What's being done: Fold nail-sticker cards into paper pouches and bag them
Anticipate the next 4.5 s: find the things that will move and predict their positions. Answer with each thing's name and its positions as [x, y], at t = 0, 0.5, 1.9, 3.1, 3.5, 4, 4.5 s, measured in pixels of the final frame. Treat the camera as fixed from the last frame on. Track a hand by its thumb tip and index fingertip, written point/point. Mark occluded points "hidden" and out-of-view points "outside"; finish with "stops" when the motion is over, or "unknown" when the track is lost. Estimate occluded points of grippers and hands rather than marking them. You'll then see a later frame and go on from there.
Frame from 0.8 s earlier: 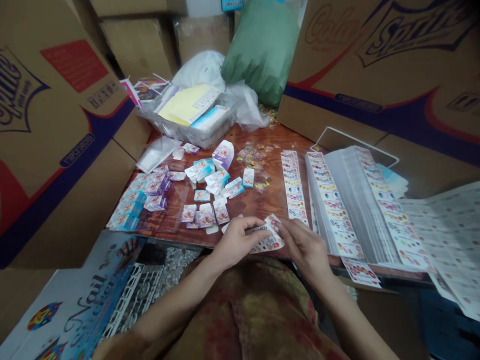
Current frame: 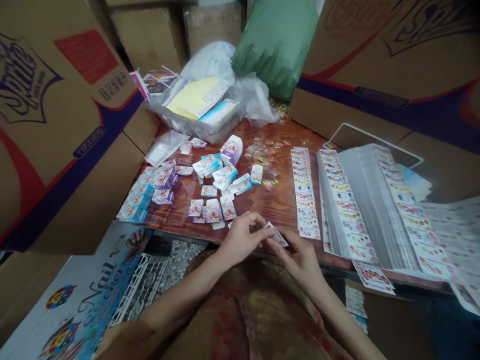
nail-sticker strip: [276, 235] [266, 232] [264, 238] [286, 226] [289, 220] [286, 220] [285, 222]
small purple-and-white paper pouch: [234, 222] [234, 222] [234, 222] hidden [265, 213] [264, 221] [261, 223]
left hand: [278, 229]/[266, 231] [266, 239]/[257, 227] [265, 236]/[256, 229] [257, 229]/[260, 216] [261, 220]/[256, 216] [262, 224]/[258, 218] [240, 214]/[237, 212]
right hand: [271, 242]/[266, 229] [269, 240]/[262, 230] [268, 241]/[261, 233] [286, 232]/[283, 229] [292, 225]/[288, 230] [286, 225]/[284, 223] [285, 224]/[284, 227]

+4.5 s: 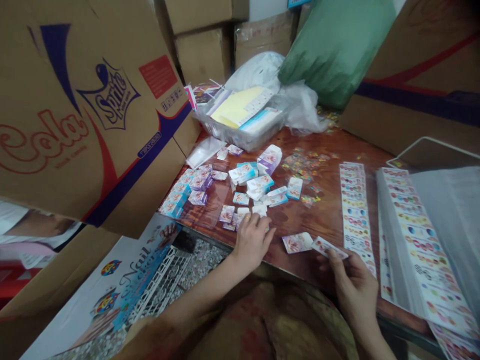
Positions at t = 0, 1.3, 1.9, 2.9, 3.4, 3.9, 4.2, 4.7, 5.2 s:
small purple-and-white paper pouch: [297, 243] [298, 243] [295, 245] [294, 249] [301, 250] [300, 254] [300, 258] [298, 260] [277, 251]
left hand: [273, 229]/[270, 225] [308, 257]/[296, 238] [291, 240]/[289, 247] [298, 246]/[298, 247] [297, 241]/[302, 239] [292, 240]/[293, 236] [292, 242]/[293, 238] [292, 244]/[294, 239] [271, 239]/[280, 233]
right hand: [328, 251]/[325, 253] [307, 247]/[307, 260] [302, 200]/[298, 200] [307, 248]/[294, 234] [309, 241]/[302, 231] [306, 245]/[304, 242] [307, 251]/[302, 247] [306, 261]/[300, 255] [285, 256]/[280, 250]

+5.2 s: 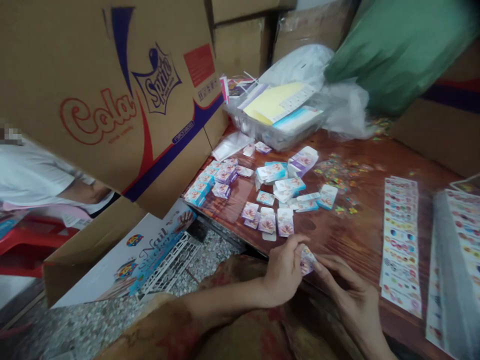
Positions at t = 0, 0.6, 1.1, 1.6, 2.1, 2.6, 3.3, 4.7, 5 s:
small purple-and-white paper pouch: [306, 260] [240, 205] [256, 217] [248, 213] [231, 200] [216, 188] [217, 185] hidden hidden
small purple-and-white paper pouch: [250, 211] [251, 211] [260, 224] [252, 219] [244, 204] [232, 195] [232, 186] [217, 193] [220, 197]
left hand: [302, 246]/[311, 242] [237, 199]/[240, 192] [254, 213]/[256, 205] [245, 207]/[241, 206] [231, 202]/[228, 200] [219, 204]/[218, 194] [220, 197]/[215, 183] [206, 195]/[205, 191] [209, 199]/[210, 199]
right hand: [317, 267]/[311, 260] [246, 224]/[250, 198] [264, 229]/[255, 203] [259, 224]/[251, 199] [239, 209]/[239, 199] [235, 201]/[232, 195] [234, 193]/[235, 185] [218, 198]/[220, 196] [222, 204]/[222, 202]

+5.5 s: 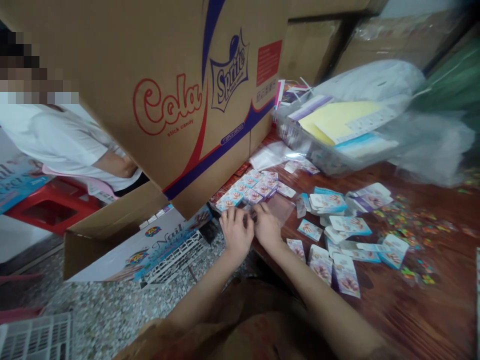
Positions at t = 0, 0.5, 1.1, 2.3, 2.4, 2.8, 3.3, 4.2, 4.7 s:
small purple-and-white paper pouch: [296, 249] [292, 249] [249, 213] stops
small purple-and-white paper pouch: [320, 264] [320, 264] [320, 264] [352, 280] [364, 285] outside [479, 331] [471, 330] outside
left hand: [247, 216]/[247, 217] [245, 223]/[243, 216] [244, 224]/[243, 227] [346, 288]/[337, 247] [376, 300]/[361, 262] outside outside/[465, 319] [475, 348]/[458, 324] outside
right hand: [252, 215]/[250, 212] [286, 244]/[295, 236] [249, 219]/[247, 215] outside outside outside [472, 347]/outside outside outside

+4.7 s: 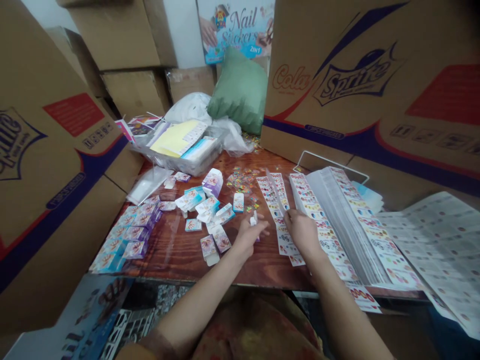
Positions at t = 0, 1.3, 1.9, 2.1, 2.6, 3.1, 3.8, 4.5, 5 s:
small purple-and-white paper pouch: [253, 220] [243, 228] [245, 243] [248, 245] [253, 252] [249, 253] [239, 247] [239, 248] [248, 251]
nail-sticker strip: [278, 197] [255, 245] [261, 252] [263, 247] [269, 264] [266, 265] [255, 263] [257, 258] [266, 246]
left hand: [269, 222]/[262, 217] [260, 232]/[253, 230] [259, 252]/[253, 243] [260, 248]/[255, 242] [260, 257]/[260, 243] [260, 256]/[258, 249] [256, 254]/[249, 242] [257, 253]/[250, 242] [253, 259]/[249, 245]
right hand: [287, 214]/[285, 220] [264, 243]/[259, 230] [272, 233]/[270, 232] [272, 233]/[268, 231] [273, 234]/[272, 235] [271, 235]/[271, 236] [267, 251]/[259, 244] [262, 258]/[254, 249] [267, 246]/[264, 244]

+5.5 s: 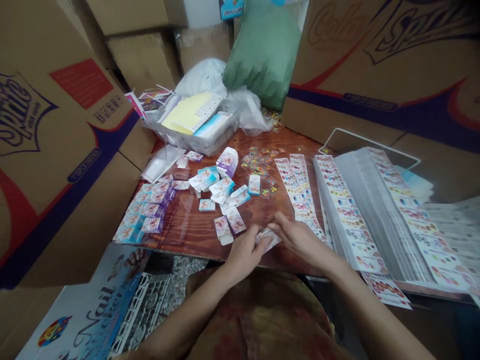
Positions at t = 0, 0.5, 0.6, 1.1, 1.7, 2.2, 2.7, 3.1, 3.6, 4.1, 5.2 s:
small purple-and-white paper pouch: [266, 238] [258, 229] [257, 228] [261, 228] [265, 233] [272, 233] [269, 242] [269, 246] [200, 230] stops
small purple-and-white paper pouch: [223, 230] [223, 230] [223, 230] [223, 230] [223, 230] [223, 230] [223, 230] [223, 230] [223, 230] [232, 233] [239, 219]
nail-sticker strip: [292, 192] [292, 192] [292, 192] [292, 192] [292, 192] [292, 192] [292, 192] [292, 192] [292, 192] [292, 192] [304, 204]
nail-sticker strip: [305, 192] [305, 192] [305, 192] [305, 192] [305, 192] [305, 192] [305, 192] [305, 192] [305, 192] [305, 192] [315, 180]
small clear packet of colorful charms: [270, 190] [269, 187] [268, 190] [272, 216] [275, 228] hidden hidden hidden hidden hidden hidden
left hand: [270, 238]/[266, 239] [259, 225]/[258, 231] [258, 224]/[257, 230] [260, 229]/[258, 231] [270, 238]/[269, 234] [270, 236]/[269, 223] [270, 240]/[265, 229] [270, 243]/[264, 227] [200, 226]/[200, 218] [221, 234]/[234, 219] [257, 222]/[250, 222]
right hand: [271, 225]/[271, 230] [267, 197]/[261, 198] [268, 199]/[263, 197] [282, 217]/[283, 211] [276, 231]/[273, 224] [285, 227]/[290, 211] [276, 237]/[275, 231] [275, 239]/[272, 235] [233, 236]/[231, 230] [237, 229]/[230, 225] [312, 190]/[313, 180]

